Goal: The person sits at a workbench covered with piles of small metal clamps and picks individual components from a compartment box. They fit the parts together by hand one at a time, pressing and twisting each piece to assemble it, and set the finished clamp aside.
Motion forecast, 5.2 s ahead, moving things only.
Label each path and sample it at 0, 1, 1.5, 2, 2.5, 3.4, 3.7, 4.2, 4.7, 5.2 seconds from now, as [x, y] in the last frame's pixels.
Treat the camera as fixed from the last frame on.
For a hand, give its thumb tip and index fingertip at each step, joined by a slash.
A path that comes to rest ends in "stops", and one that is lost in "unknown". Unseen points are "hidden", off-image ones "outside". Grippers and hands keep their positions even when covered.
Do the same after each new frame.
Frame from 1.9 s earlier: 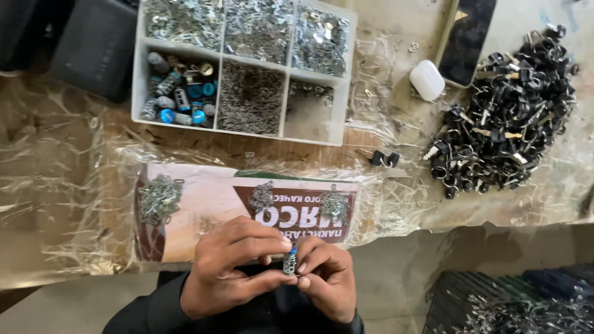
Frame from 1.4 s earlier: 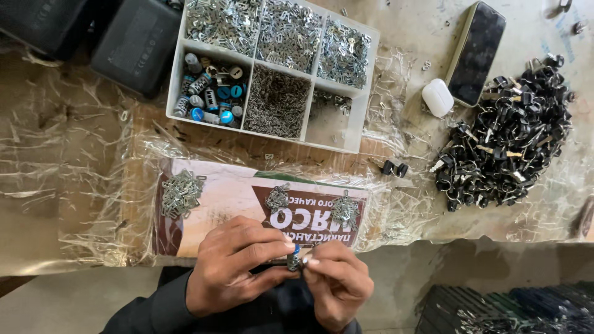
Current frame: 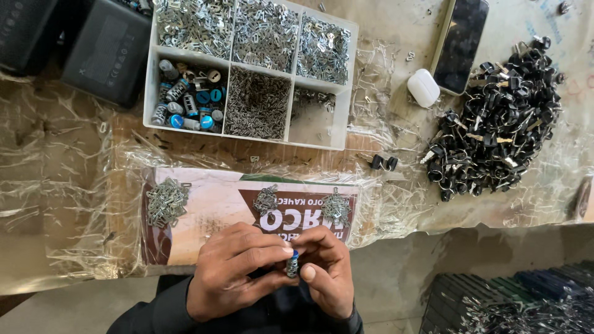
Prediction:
blue-capped metal lock cylinder: [292, 263] [289, 262] [290, 262] [287, 256] [91, 264] [193, 253] [236, 252] [237, 255] [223, 259] [142, 259]
left hand: [292, 283]/[285, 251] [277, 269]/[279, 251] [275, 260]/[281, 249] [273, 282]/[275, 250] [114, 261]/[59, 251] [205, 258]/[186, 237] [237, 267]/[226, 240] [243, 264]/[228, 240] [228, 275]/[210, 250] [160, 264]/[119, 246]
right hand: [307, 266]/[299, 242] [293, 271]/[295, 249] [296, 270]/[298, 249] [293, 266]/[298, 245] [187, 264]/[186, 227] [239, 277]/[224, 267] [283, 239]/[285, 230] [258, 255]/[259, 250] [251, 260]/[255, 245] [211, 275]/[195, 248]

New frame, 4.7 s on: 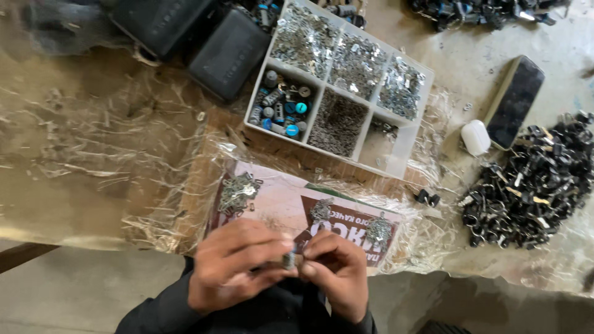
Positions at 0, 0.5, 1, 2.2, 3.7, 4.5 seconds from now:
blue-capped metal lock cylinder: [290, 257] [219, 241] [299, 256] [320, 252] [342, 253] hidden
pair of black-headed keys on a ring: [427, 199] [427, 199] [427, 199] [427, 199] [356, 249] hidden
left hand: [288, 272]/[283, 246] [230, 249]/[207, 226] [299, 274]/[296, 243] [306, 258]/[317, 244] [339, 262]/[342, 239] [271, 213]/[272, 187]
right hand: [299, 263]/[304, 250] [259, 269]/[254, 241] [326, 256]/[334, 252] [430, 206]/[447, 195] [357, 258]/[365, 244] [511, 191]/[538, 186]

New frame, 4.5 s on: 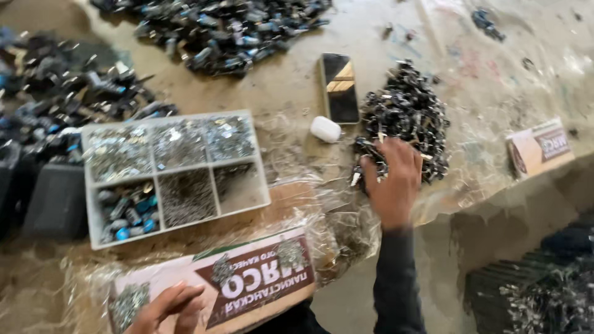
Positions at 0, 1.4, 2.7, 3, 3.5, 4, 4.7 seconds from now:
blue-capped metal lock cylinder: hidden hidden [228, 235] [183, 184] [171, 184] stops
left hand: [194, 299]/[183, 276] [119, 224]/[118, 211] [215, 250]/[216, 224] [181, 199]/[173, 168] [181, 199]/[162, 173] [180, 200]/[165, 173] [182, 202]/[167, 175]
right hand: [366, 160]/[377, 146] [314, 201]/[321, 192] [243, 236]/[237, 210] [200, 190]/[203, 176] [194, 172]/[194, 166] [196, 181]/[195, 181] [200, 170]/[202, 162]

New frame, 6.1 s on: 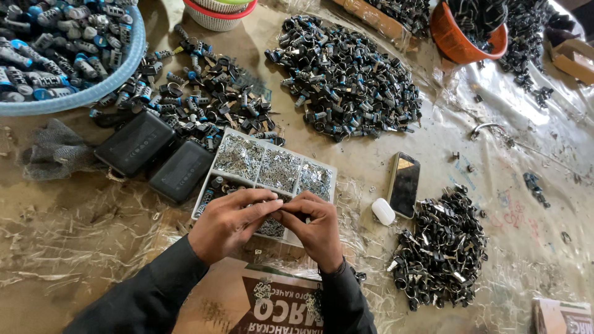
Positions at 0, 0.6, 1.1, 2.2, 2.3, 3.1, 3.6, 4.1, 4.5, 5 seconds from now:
left hand: [263, 218]/[280, 200] [267, 223]/[280, 203] [271, 222]/[275, 199] [262, 219]/[267, 196] [265, 220]/[270, 197] [268, 216]/[270, 193] [264, 221]/[271, 199] [265, 218]/[267, 193] stops
right hand: [277, 215]/[278, 208] [277, 217]/[278, 212] [285, 209]/[282, 211] [279, 209]/[284, 198] [274, 211]/[276, 206] [279, 207]/[278, 209] [274, 215]/[276, 211] [288, 202]/[290, 198] [279, 201]/[283, 197] [277, 210]/[277, 208]

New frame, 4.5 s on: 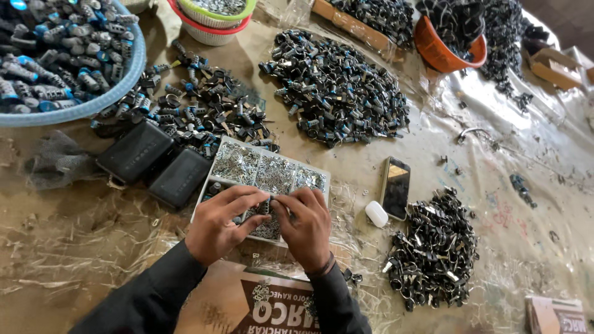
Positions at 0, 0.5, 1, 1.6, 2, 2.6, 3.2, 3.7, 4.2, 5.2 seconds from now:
right hand: [276, 204]/[279, 200] [274, 213]/[274, 211] [271, 217]/[272, 213] [273, 205]/[278, 201] [278, 211]/[274, 212] [272, 211]/[274, 210] [275, 209]/[276, 212] [279, 210]/[277, 214] [276, 209]/[274, 208] [275, 209]/[276, 204]

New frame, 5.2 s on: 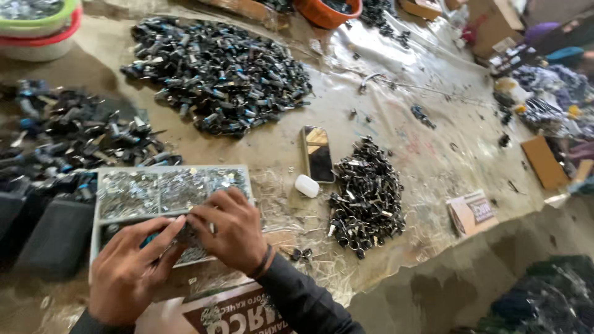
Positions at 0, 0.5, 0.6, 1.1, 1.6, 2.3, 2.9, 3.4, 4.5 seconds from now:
blue-capped metal lock cylinder: [182, 232] [178, 228] [178, 228] [176, 227] [180, 228] [172, 227] [170, 224] [169, 224] [157, 307]
left hand: [177, 248]/[180, 218] [184, 239]/[169, 218] [183, 238]/[168, 218] [181, 236]/[166, 216] [182, 240]/[170, 218] [178, 234]/[167, 215] [177, 234]/[163, 213] [174, 233]/[161, 214] [185, 324]/[171, 300]
right hand: [194, 222]/[193, 216] [200, 217]/[199, 217] [198, 219]/[195, 220] [193, 221]/[188, 207] [188, 214]/[189, 209] [191, 221]/[189, 218] [192, 217]/[193, 209] [190, 222]/[190, 221] [339, 308]/[323, 292]

